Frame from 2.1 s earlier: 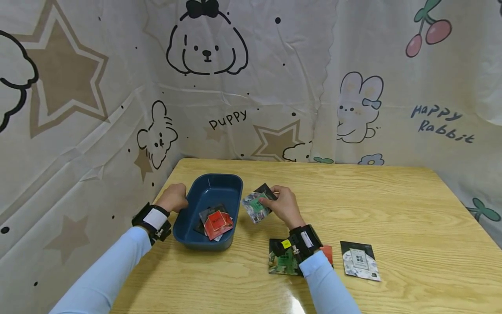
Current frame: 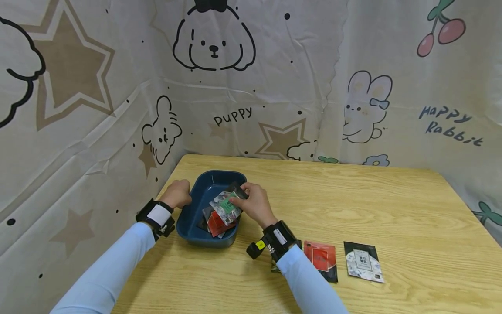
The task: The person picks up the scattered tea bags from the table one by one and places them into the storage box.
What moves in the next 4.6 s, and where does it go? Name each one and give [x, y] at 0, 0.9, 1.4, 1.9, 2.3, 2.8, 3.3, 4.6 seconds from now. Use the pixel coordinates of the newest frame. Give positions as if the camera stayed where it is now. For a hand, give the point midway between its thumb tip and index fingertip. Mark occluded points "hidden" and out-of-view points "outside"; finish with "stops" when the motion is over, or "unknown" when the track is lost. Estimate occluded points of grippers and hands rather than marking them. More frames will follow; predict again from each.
green and gray tea bag: [227, 204] [218, 213] [217, 215] [217, 219] [214, 227] stops
right hand: [230, 196] [219, 204] [216, 204] [215, 202] [222, 196] [238, 192] [253, 195] [274, 228]

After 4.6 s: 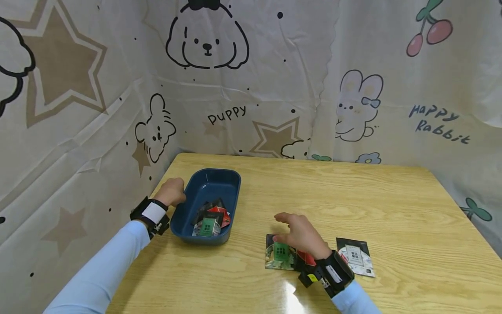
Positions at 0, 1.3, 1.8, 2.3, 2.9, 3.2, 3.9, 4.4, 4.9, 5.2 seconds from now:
green and yellow tea bag: [280, 252] [280, 252] [281, 251] [283, 249] [281, 248] [281, 246] [281, 239] [278, 232] [270, 224] [260, 222]
right hand: [268, 225] [269, 241] [268, 242] [268, 239] [266, 235] [265, 232] [267, 223] [268, 216] [263, 211] [257, 209]

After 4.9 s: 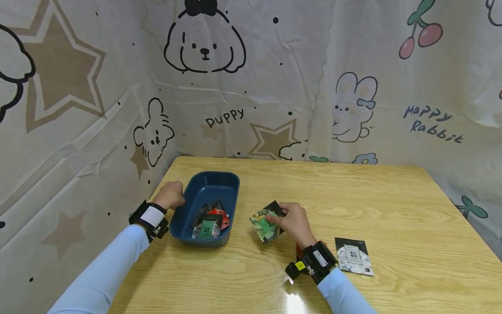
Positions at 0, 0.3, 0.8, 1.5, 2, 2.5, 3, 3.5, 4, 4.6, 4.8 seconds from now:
green and yellow tea bag: [268, 222] [261, 220] [255, 218] [246, 214] [240, 211] [232, 211] [229, 210] [223, 210] [219, 208] [213, 208] [211, 210]
right hand: [262, 212] [256, 211] [251, 209] [243, 204] [236, 202] [230, 201] [225, 200] [223, 200] [220, 198] [212, 198] [211, 196]

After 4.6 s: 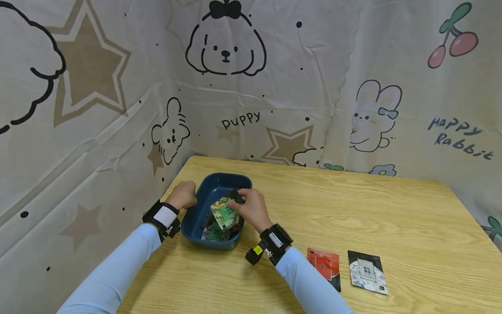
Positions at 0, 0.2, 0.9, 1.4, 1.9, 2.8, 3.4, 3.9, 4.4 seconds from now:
green and yellow tea bag: [227, 211] [224, 213] [215, 226] stops
right hand: [225, 200] [225, 198] [223, 196] [232, 198] [259, 203] [290, 222] [307, 236] [315, 247] [313, 251]

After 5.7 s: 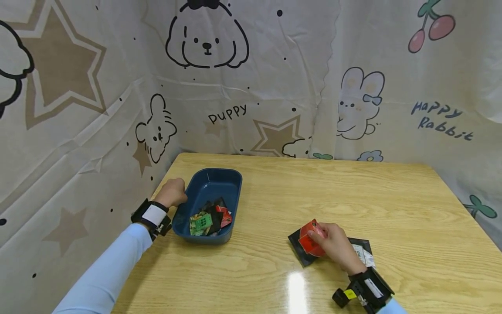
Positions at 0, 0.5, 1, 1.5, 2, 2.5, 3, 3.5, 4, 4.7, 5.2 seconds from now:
red and black tea bag: [308, 242] [303, 235] [296, 232] [281, 225] [274, 224] [264, 220] [261, 219] [253, 218] [245, 215] [231, 209] [225, 208]
right hand: [301, 230] [297, 224] [289, 220] [276, 214] [269, 214] [260, 210] [257, 209] [248, 208] [239, 204] [228, 199] [220, 199]

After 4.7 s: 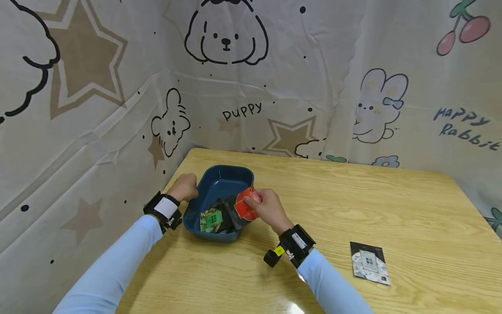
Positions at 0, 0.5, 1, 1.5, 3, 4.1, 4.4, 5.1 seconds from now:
red and black tea bag: [243, 208] [237, 206] [230, 206] [226, 206] [217, 216] stops
right hand: [240, 198] [233, 197] [225, 196] [220, 199] [247, 197] [316, 220] [326, 227] [346, 239]

